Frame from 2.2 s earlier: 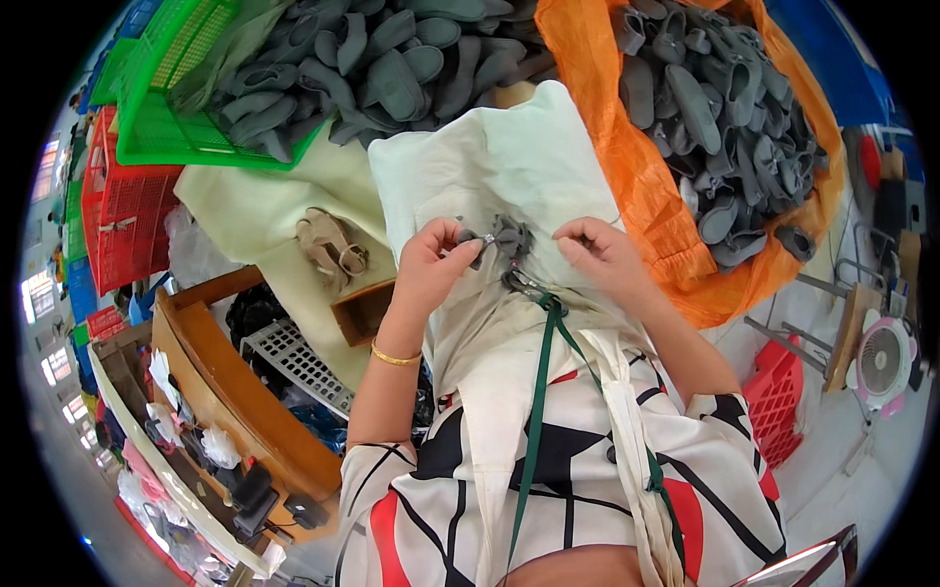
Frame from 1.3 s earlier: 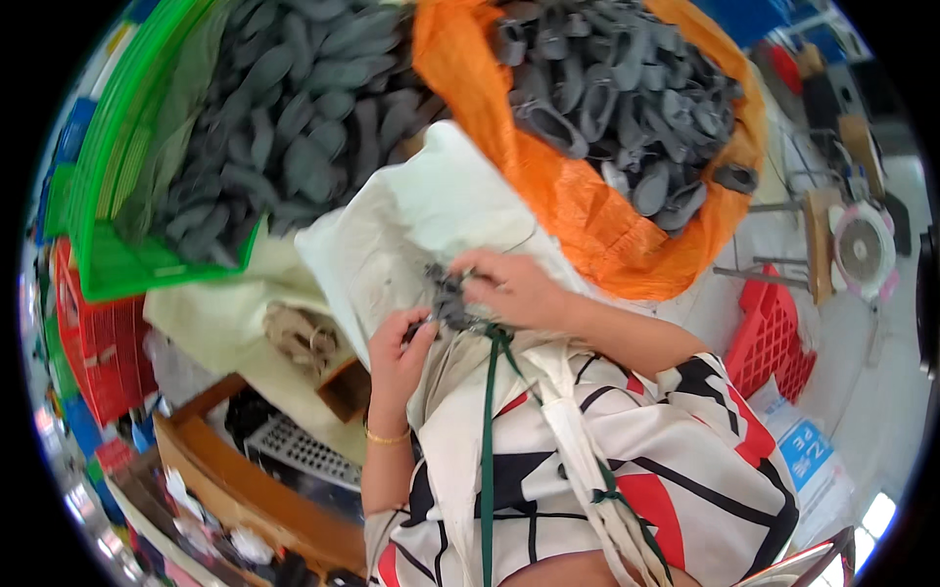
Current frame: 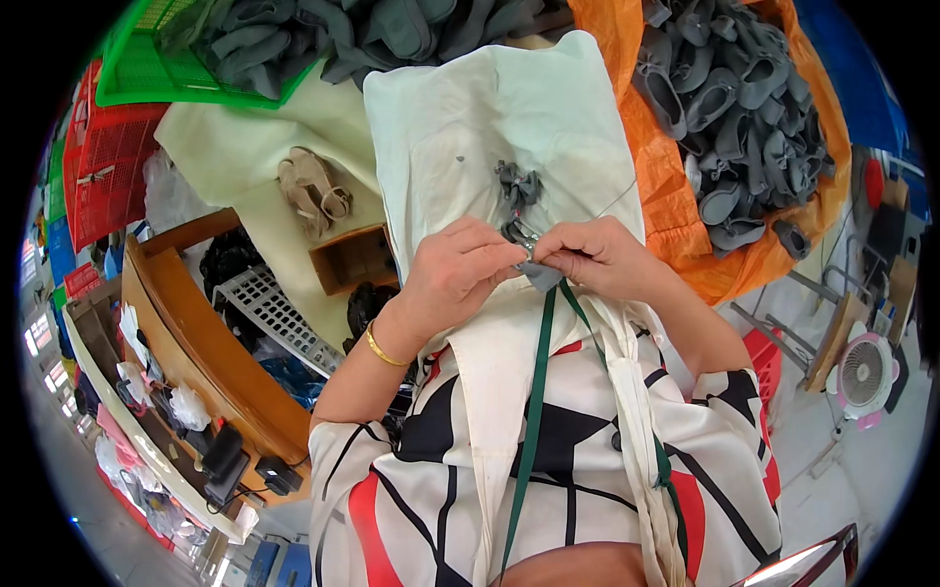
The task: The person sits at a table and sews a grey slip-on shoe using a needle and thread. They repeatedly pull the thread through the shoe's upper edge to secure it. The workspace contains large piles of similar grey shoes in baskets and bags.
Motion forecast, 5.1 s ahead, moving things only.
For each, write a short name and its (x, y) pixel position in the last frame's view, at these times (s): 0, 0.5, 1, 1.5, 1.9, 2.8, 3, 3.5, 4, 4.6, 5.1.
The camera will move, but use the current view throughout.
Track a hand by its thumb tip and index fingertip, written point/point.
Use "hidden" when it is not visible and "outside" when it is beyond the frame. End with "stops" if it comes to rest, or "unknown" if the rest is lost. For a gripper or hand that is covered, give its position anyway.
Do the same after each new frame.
grey fabric bow: (536, 270) (531, 274) (512, 256) (509, 211) (489, 189) (610, 121) (618, 127) (608, 124) stops
sewing needle with thread: (532, 251) (535, 269) (525, 249) (698, 173) (709, 155) (617, 133) (619, 139) (606, 130) stops
grey slip-on shoe: hidden hidden hidden hidden hidden hidden (458, 100) (469, 125) (459, 111) outside outside
grey slip-on shoe: hidden hidden hidden hidden hidden hidden (490, 121) (490, 121) (498, 136) outside outside
left hand: (512, 272)/(521, 255) (523, 281)/(527, 267) (521, 263)/(522, 247) (488, 223)/(492, 208) (474, 200)/(473, 186) (437, 90)/(446, 94) (476, 132)/(480, 137) (488, 149)/(496, 146) (477, 144)/(476, 140) (408, 30)/(406, 7) (417, 16)/outside
right hand: (547, 261)/(539, 257) (546, 275)/(532, 238) (535, 259)/(538, 249) (736, 152)/(734, 175) (745, 144)/(750, 140) (621, 137)/(623, 121) (626, 138)/(624, 120) (614, 130)/(614, 114) (613, 134)/(613, 117) (615, 133)/(615, 108) (611, 131)/(617, 116)

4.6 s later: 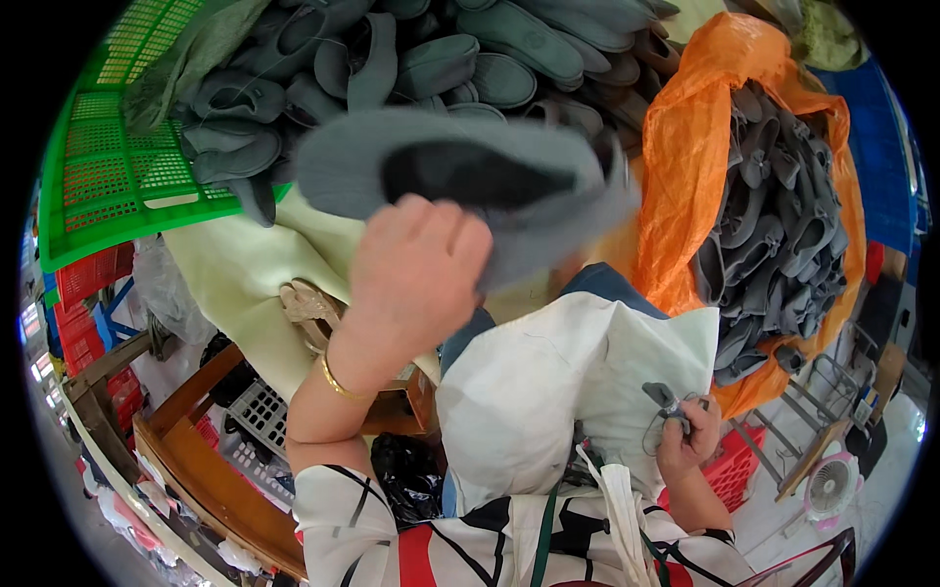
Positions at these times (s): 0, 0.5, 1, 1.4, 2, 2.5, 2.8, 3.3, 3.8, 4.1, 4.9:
grey slip-on shoe: hidden (445, 205) (401, 226) (361, 270) (497, 488) (497, 473) (497, 469) (495, 467) (499, 478) (498, 475) (493, 485)
grey fabric bow: (668, 405) (668, 407) (662, 407) (643, 391) (508, 517) (508, 498) (510, 494) (510, 493) (521, 504) (517, 500) (515, 492)
sewing needle with thread: (665, 420) (665, 422) (661, 418) (648, 402) (521, 517) (544, 483) (538, 481) stops
grey slip-on shoe: (448, 164) (393, 123) (396, 130) stops
grey slip-on shoe: (555, 227) (478, 105) (487, 141) stops
left hand: (462, 270)/(463, 246) (455, 163)/(428, 127) (382, 227)/(397, 235) (335, 289)/(342, 266) (512, 517)/(506, 498) (508, 485)/(507, 473) (512, 480)/(508, 466) (513, 481)/(509, 463) (526, 491)/(522, 481) (517, 485)/(511, 483) (536, 488)/(538, 483)
right hand: (669, 415)/(680, 404) (667, 418)/(678, 405) (665, 418)/(673, 404) (650, 402)/(659, 398) (528, 522)/(526, 512) (554, 493)/(550, 481) (552, 488)/(548, 478) (553, 492)/(548, 480) (552, 493)/(551, 485) (551, 491)/(547, 481) (548, 486)/(547, 480)

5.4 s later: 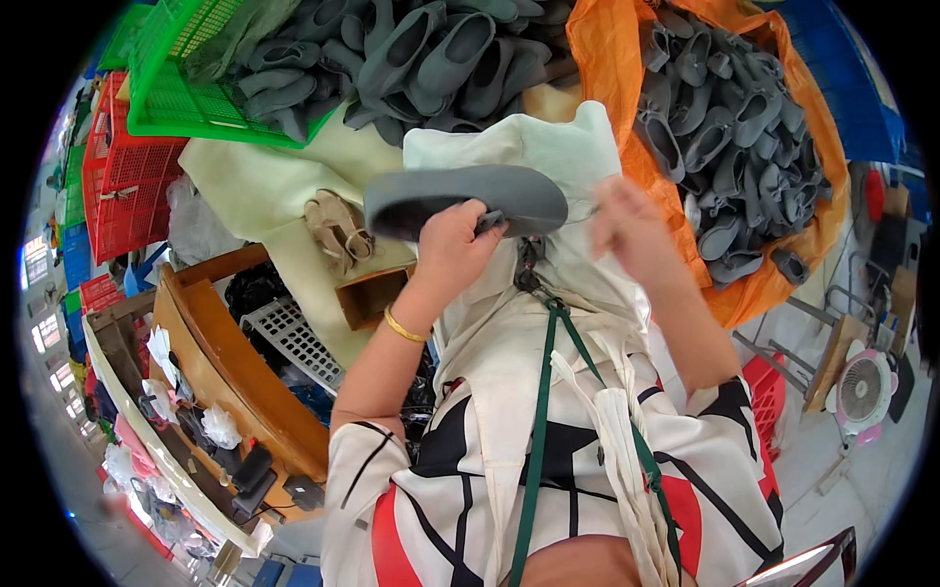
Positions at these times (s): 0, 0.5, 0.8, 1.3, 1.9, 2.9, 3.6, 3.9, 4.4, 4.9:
grey slip-on shoe: (466, 200) (520, 219) (514, 219) (515, 217) (511, 213) (510, 214) (509, 214) (510, 215) (508, 229) (509, 240)
grey fabric bow: (489, 222) (529, 241) (511, 258) (509, 257) (513, 262) (519, 267) (526, 266) (528, 264) (517, 268) (502, 286)
sewing needle with thread: (598, 205) (777, 233) (775, 225) (665, 212) (526, 265) (528, 271) (537, 264) (527, 259) (518, 252) (513, 280)
left hand: (503, 227)/(486, 227) (541, 250)/(530, 240) (530, 269)/(514, 264) (503, 264)/(512, 256) (505, 264)/(516, 255) (511, 269)/(515, 262) (528, 272)/(528, 263) (531, 274)/(533, 267) (514, 278)/(516, 275) (517, 289)/(518, 278)
right hand: (612, 190)/(611, 202) (799, 234)/(793, 239) (792, 221)/(788, 224) (666, 216)/(664, 208) (541, 273)/(532, 266) (543, 276)/(535, 271) (538, 269)/(539, 259) (527, 265)/(527, 248) (524, 257)/(524, 252) (519, 286)/(524, 282)

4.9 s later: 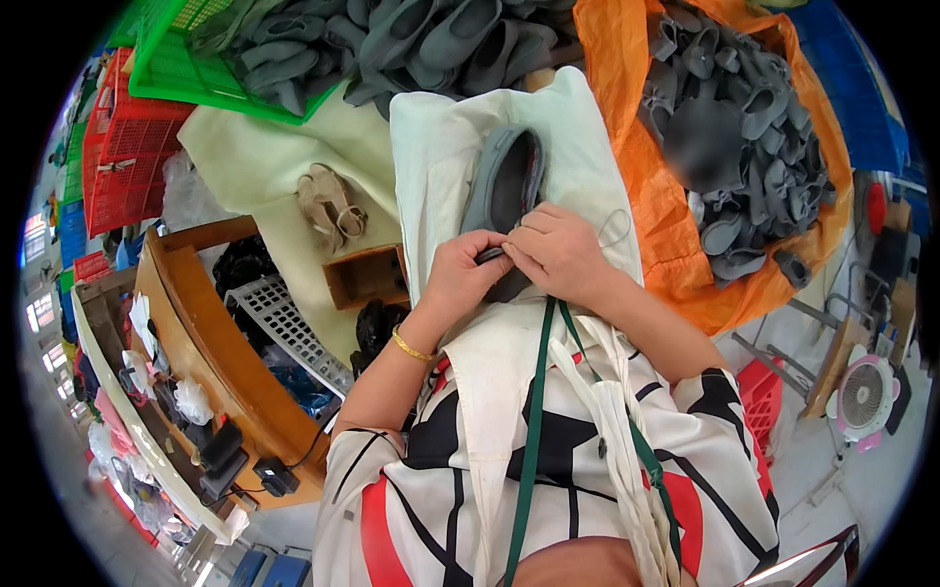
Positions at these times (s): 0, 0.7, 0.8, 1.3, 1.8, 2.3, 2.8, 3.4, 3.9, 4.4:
grey fabric bow: (493, 254) (519, 280) (520, 278) (510, 279) (512, 279) (512, 278) (508, 280) (517, 275) stops
sewing needle with thread: (505, 242) (806, 248) (822, 269) (547, 233) (517, 262) (511, 262) (508, 260) (516, 257) stops
left hand: (510, 257)/(511, 247) (509, 283)/(515, 268) (511, 281)/(517, 266) (499, 287)/(502, 275) stops
right hand: (512, 251)/(518, 246) (836, 244)/(836, 261) (847, 263)/(845, 276) (569, 235)/(559, 231) (535, 270)/(527, 263) (530, 268)/(523, 261) (516, 263)/(519, 260) (721, 516)/(642, 506) (721, 540)/(660, 540) (715, 539)/(665, 539)

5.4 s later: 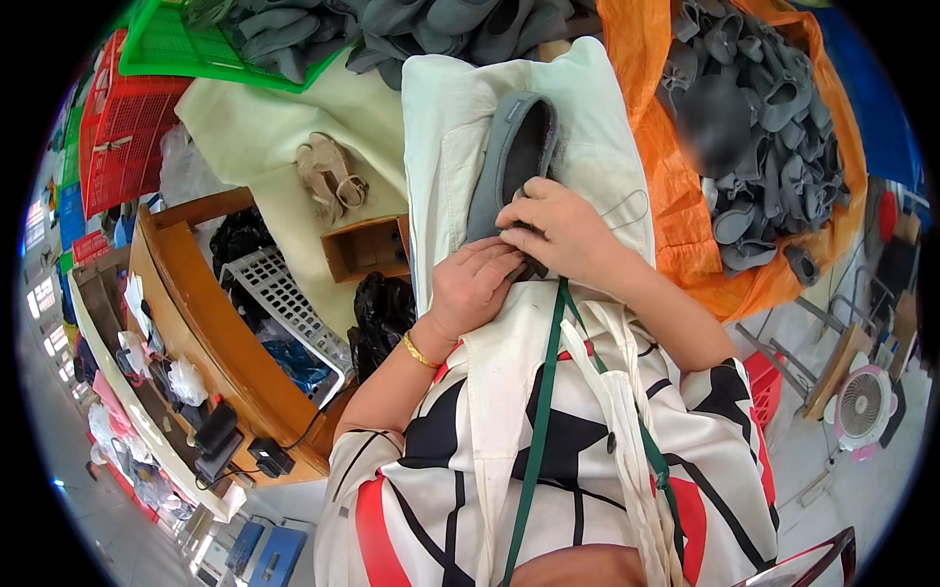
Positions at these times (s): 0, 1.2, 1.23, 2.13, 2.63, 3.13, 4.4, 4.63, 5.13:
grey fabric bow: (526, 264) (531, 253) (530, 254) (514, 249) (515, 249) (513, 252) (523, 254) stops
sewing needle with thread: (501, 229) (834, 163) (846, 169) (523, 247) (523, 247) (516, 236) (813, 113) (737, 109) (524, 205)
left hand: (513, 267)/(517, 257) (516, 258)/(515, 246) (517, 258)/(517, 246) (502, 259)/(502, 247) (503, 259)/(501, 248) (503, 268)/(510, 254) (506, 261)/(514, 247) (501, 261)/(513, 245) (492, 258)/(511, 243)
right hand: (513, 240)/(510, 226) (852, 135)/(849, 145) (878, 155)/(875, 161) (545, 261)/(539, 255) (546, 264)/(544, 260) (525, 244)/(530, 235) (856, 139)/(853, 152) (782, 122)/(775, 113) (539, 230)/(550, 230)

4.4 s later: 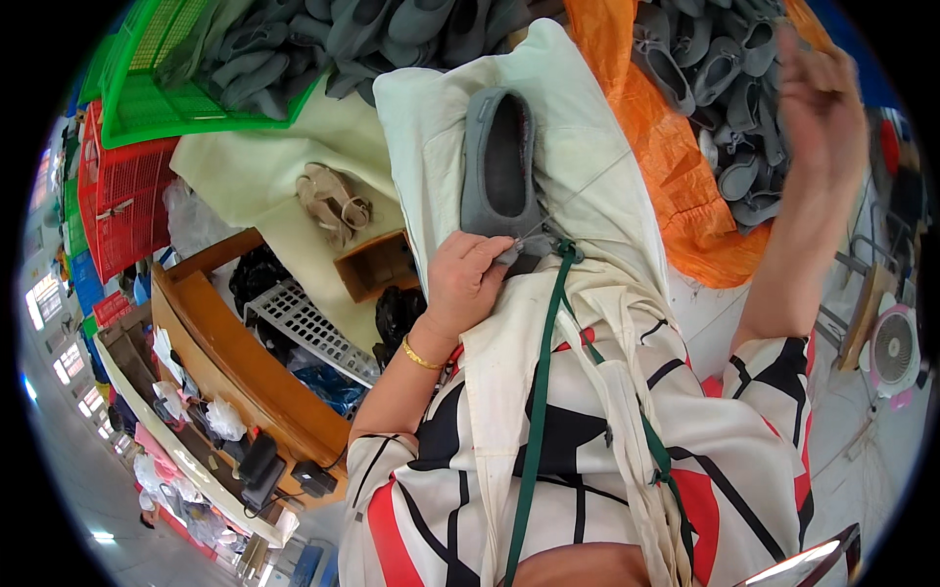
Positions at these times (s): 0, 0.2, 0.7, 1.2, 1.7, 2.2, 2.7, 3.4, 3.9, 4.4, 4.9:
grey slip-on shoe: (502, 178) (498, 179) (498, 179) (495, 165) (501, 183) (410, 169) (459, 187) (455, 186) (461, 189) (460, 185) (469, 189)
grey fabric bow: (520, 248) (518, 248) (516, 245) (505, 253) (520, 237) (371, 190) (424, 159) (439, 169) (444, 173) (435, 161) (439, 165)
sewing needle with thread: (781, 44) (704, 58) (513, 198) (475, 194) (515, 169) (637, 142) (525, 112) (452, 148) (447, 144) (474, 85) (517, 129)
left hand: (505, 258)/(509, 242) (500, 258)/(508, 241) (490, 257)/(505, 239) (488, 256)/(503, 237) (507, 272)/(470, 268) (317, 171)/(326, 159) (406, 164)/(392, 168) (438, 188)/(423, 176) (441, 188)/(429, 183) (414, 158)/(422, 171) (415, 159)/(420, 173)
right hand: (830, 62)/(830, 76) (751, 60)/(741, 53) (530, 221)/(540, 220) (480, 209)/(498, 221) (519, 181)/(527, 197) (637, 147)/(655, 157) (536, 118)/(532, 107) (461, 175)/(446, 155) (458, 181)/(469, 167) (467, 57)/(473, 88) (541, 82)/(560, 124)

